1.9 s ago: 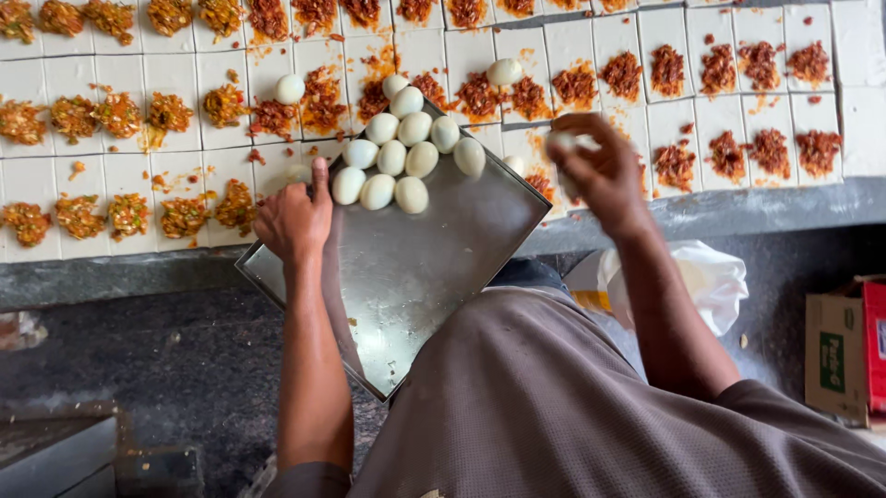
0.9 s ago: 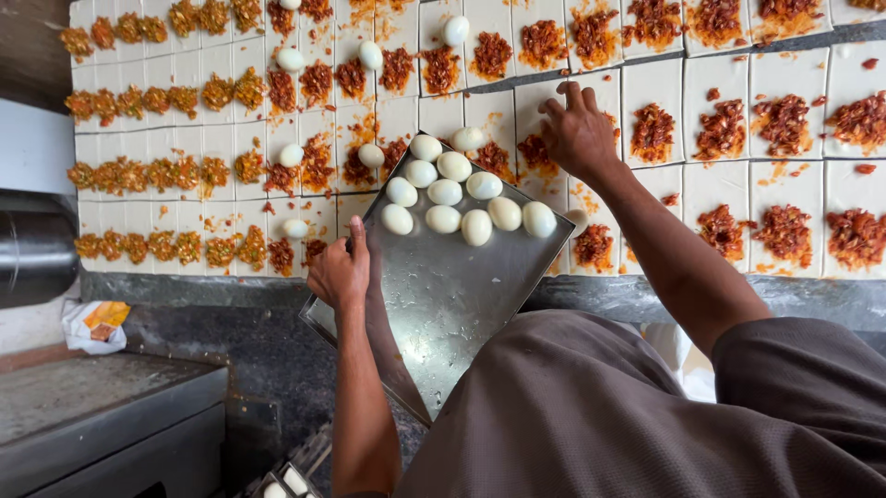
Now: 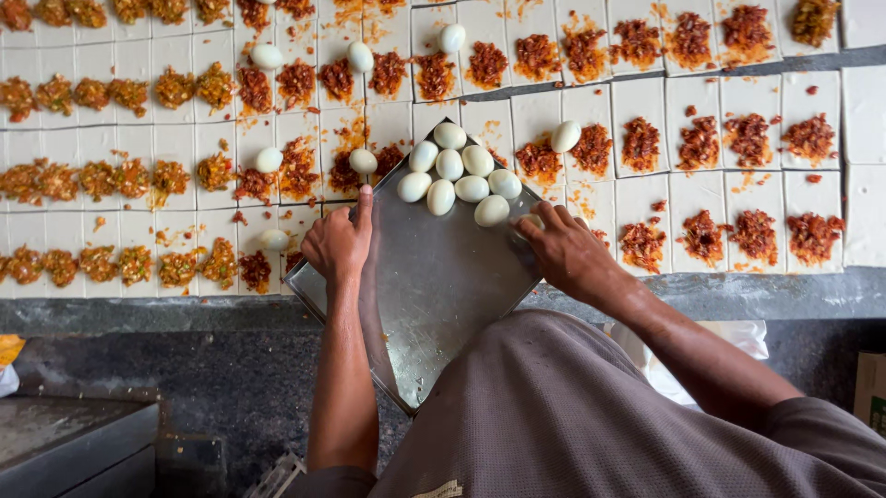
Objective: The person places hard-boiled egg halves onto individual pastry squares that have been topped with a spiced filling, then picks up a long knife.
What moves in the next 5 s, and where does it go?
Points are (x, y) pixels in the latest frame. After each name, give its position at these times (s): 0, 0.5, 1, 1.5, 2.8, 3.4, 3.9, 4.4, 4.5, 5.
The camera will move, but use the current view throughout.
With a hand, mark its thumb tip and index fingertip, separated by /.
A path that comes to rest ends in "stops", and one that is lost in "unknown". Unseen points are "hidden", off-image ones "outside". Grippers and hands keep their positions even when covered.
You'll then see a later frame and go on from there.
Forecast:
square steel tray: (426, 263) (425, 258) (420, 241) (429, 230) (475, 277) (467, 255) (464, 265) (452, 276) (463, 270) (481, 240)
peeled boiled egg: (530, 224) (584, 25) (574, 51) stops
peeled boiled egg: hidden hidden hidden hidden hidden hidden (731, 244) (681, 234) stops
peeled boiled egg: hidden hidden hidden hidden (558, 192) (573, 209) (733, 212) hidden hidden hidden
left hand: (368, 191)/(352, 227) (346, 204)/(340, 250) (344, 194)/(338, 234) (352, 179)/(345, 225) (431, 181)/(403, 212) (429, 154)/(387, 181) (404, 179)/(373, 199) (386, 192)/(360, 239) (397, 186)/(369, 229) (418, 152)/(378, 194)
right hand: (530, 246)/(516, 223) (580, 51)/(574, 12) unknown

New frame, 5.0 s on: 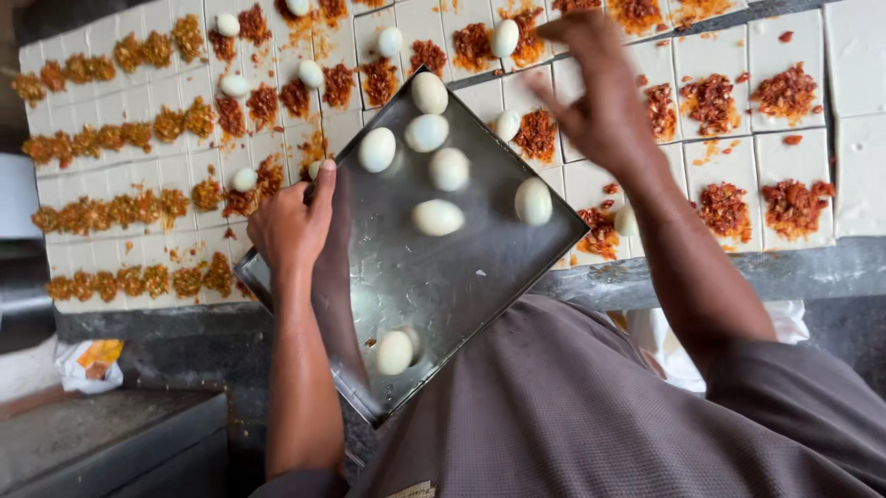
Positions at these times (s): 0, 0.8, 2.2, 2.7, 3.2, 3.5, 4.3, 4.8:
square steel tray: (413, 242) (398, 265) (430, 241) (451, 221) (389, 264) (379, 263) (402, 255) (402, 263)
peeled boiled egg: hidden (450, 203) outside stops
peeled boiled egg: hidden hidden hidden hidden (452, 208) (465, 223) (713, 135) (721, 129)
left hand: (328, 169)/(310, 209) (334, 185)/(324, 220) (350, 190)/(343, 234) (370, 155)/(354, 200) (313, 204)/(312, 244) (306, 202)/(302, 238) (333, 182)/(322, 217) (328, 203)/(320, 243)
right hand: (529, 93)/(548, 51) (453, 236)/(428, 207) unknown

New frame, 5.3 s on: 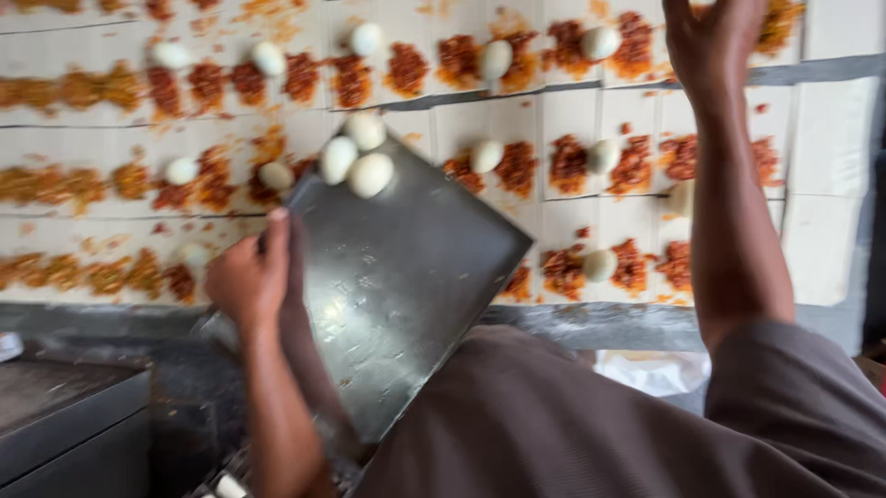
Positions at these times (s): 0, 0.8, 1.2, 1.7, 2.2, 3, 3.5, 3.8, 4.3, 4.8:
square steel tray: (371, 277) (336, 289) (343, 279) (336, 287) (366, 277) (373, 274) (378, 272) (379, 273) (384, 267) (368, 269)
peeled boiled egg: hidden (530, 235) (803, 204) (774, 208) stops
peeled boiled egg: hidden (326, 155) (311, 181) (325, 187) (344, 167) (363, 140) (371, 132) (376, 133) (380, 130) (364, 127)
peeled boiled egg: hidden (292, 175) (278, 198) (275, 203) (308, 195) (318, 189) (320, 190) (323, 189) (324, 187) (308, 186)
left hand: (281, 217)/(267, 260) (242, 236)/(244, 266) (253, 217)/(249, 247) (245, 235)/(239, 265) (286, 216)/(275, 248) (293, 214)/(280, 248) (295, 212)/(280, 246) (299, 208)/(283, 235) (297, 210)/(277, 237) (279, 213)/(259, 240)
right hand: (687, 3)/outside (527, 257)/(521, 220) (786, 219)/(823, 181) (790, 244)/(822, 199) (728, 264)/(726, 258) (757, 261)/(754, 244) (743, 271)/(756, 257) (747, 285)/(750, 271) (704, 266)/(701, 259) (685, 248)/(677, 246)

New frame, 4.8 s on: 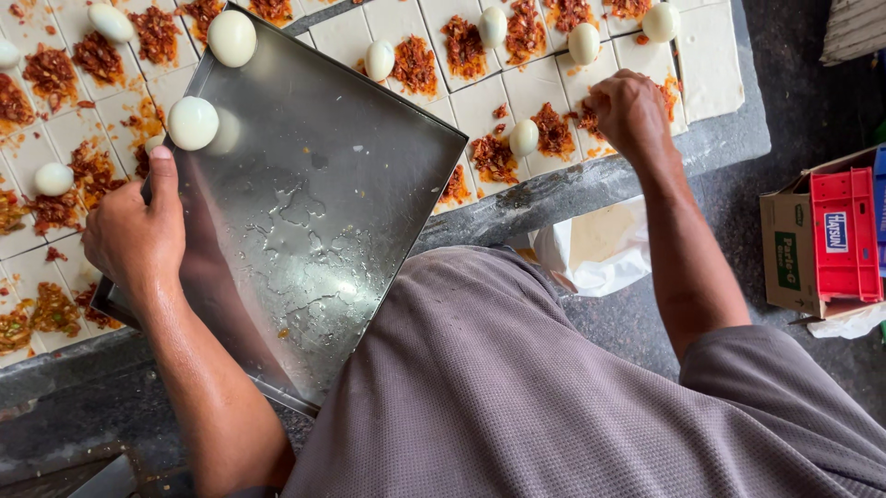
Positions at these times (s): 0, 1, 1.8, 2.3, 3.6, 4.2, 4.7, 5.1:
square steel tray: (293, 205) (301, 214) (336, 187) (347, 186) (303, 240) (268, 206) (262, 205) (260, 241)
peeled boiled egg: (231, 39) (248, 52) (325, 32) (316, 31) (278, 88) (243, 62) (239, 79) (202, 110)
peeled boiled egg: (192, 123) (207, 131) (288, 60) (293, 69) (237, 107) (205, 81) (192, 89) (155, 123)
pinch of red spiced filling: hidden (554, 125) outside outside outside hidden hidden hidden
left hand: (165, 154)/(160, 202) (183, 158)/(182, 204) (223, 137)/(212, 185) (230, 136)/(225, 180) (176, 198)/(185, 254) (143, 167)/(145, 232) (126, 172)/(129, 230) (114, 227)/(128, 281)
right hand: (599, 95)/(592, 97) (553, 152)/(547, 139) outside outside (484, 3)/outside (468, 21)/(458, 27) (456, 71)/(455, 74) (461, 137)/(453, 142)

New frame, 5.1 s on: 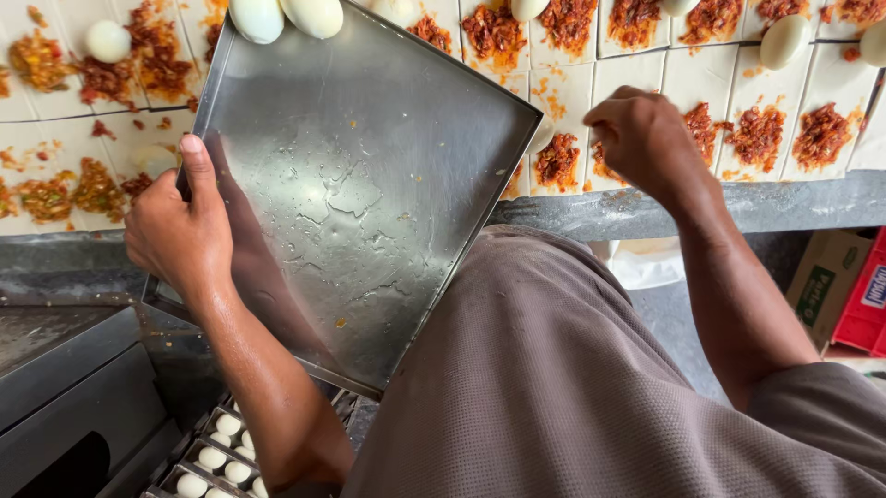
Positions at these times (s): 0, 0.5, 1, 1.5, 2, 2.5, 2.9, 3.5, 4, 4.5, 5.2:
square steel tray: (346, 187) (334, 244) (234, 221) (136, 241) (135, 222) (172, 222) (121, 227) (45, 223) (65, 230) (106, 244) (119, 216)
peeled boiled egg: (313, 12) (306, 101) (372, 160) (263, 202) (264, 190) (295, 192) (236, 205) (145, 234) (155, 234) (190, 242) (201, 216)
peeled boiled egg: (256, 17) (250, 107) (296, 128) (195, 181) (188, 162) (226, 162) (188, 183) (115, 194) (132, 194) (168, 206) (186, 175)
pinch of red spiced filling: hidden hidden hidden (417, 188) (424, 179) (416, 82) (312, 14) (315, 29) (317, 24) outside outside
left hand: (198, 143)/(200, 200) (180, 224)/(190, 274) (64, 209)/(80, 239) outside outside outside/(25, 244) outside outside outside outside outside
right hand: (599, 123)/(586, 125) (553, 143)/(554, 143) (579, 153)/(568, 144) (426, 181)/(419, 170) (438, 178)/(424, 165) (389, 92)/(388, 68) (305, 27)/(298, 8) (327, 17)/(308, 19) (328, 18)/(310, 16) outside (344, 1)/(334, 8)

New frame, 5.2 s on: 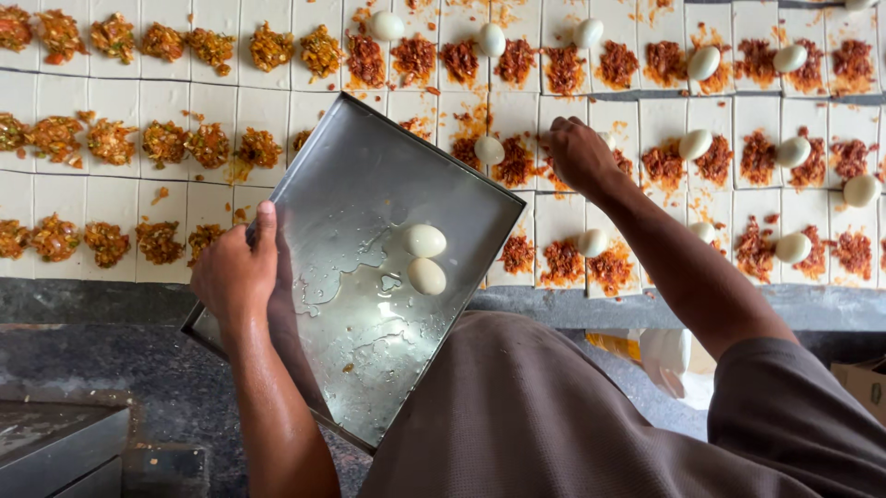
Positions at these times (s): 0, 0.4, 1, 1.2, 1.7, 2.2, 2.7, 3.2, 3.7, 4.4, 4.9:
square steel tray: (357, 270) (352, 247) (338, 224) (342, 219) (335, 226) (332, 224) (324, 225) (336, 229) (338, 230) (372, 223) (463, 254)
peeled boiled egg: (426, 277) (423, 259) (411, 235) (415, 230) (400, 228) (387, 217) (369, 203) (366, 181) (371, 154) (412, 106) (548, 134)
peeled boiled egg: (425, 241) (423, 224) (411, 202) (416, 200) (399, 197) (387, 189) (371, 172) (373, 150) (391, 127) (472, 135) (572, 198)
pinch of red spiced filling: (535, 79) (505, 53) (464, 58) (447, 19) (419, 52) (364, 20) (364, 48) (414, 6) (429, 29) (643, 208) (759, 286)
left hand: (269, 208)/(258, 252) (268, 180)/(258, 226) (262, 165)/(256, 214) (266, 160)/(261, 212) (249, 170)/(255, 218) (246, 173)/(254, 221) (239, 176)/(247, 227) (246, 175)/(250, 219) (248, 173)/(246, 216) (323, 125)/(299, 154) (438, 132)/(397, 172)
right hand: (554, 138)/(540, 142) (497, 50)/(493, 46) (472, 47)/(461, 47) (444, 24)/(440, 21) (435, 32)/(419, 42) (367, 32)/(355, 26) (369, 49)/(360, 42) (406, 24)/(401, 12) (426, 41)/(420, 28) (666, 200)/(652, 191) (794, 283)/(777, 275)

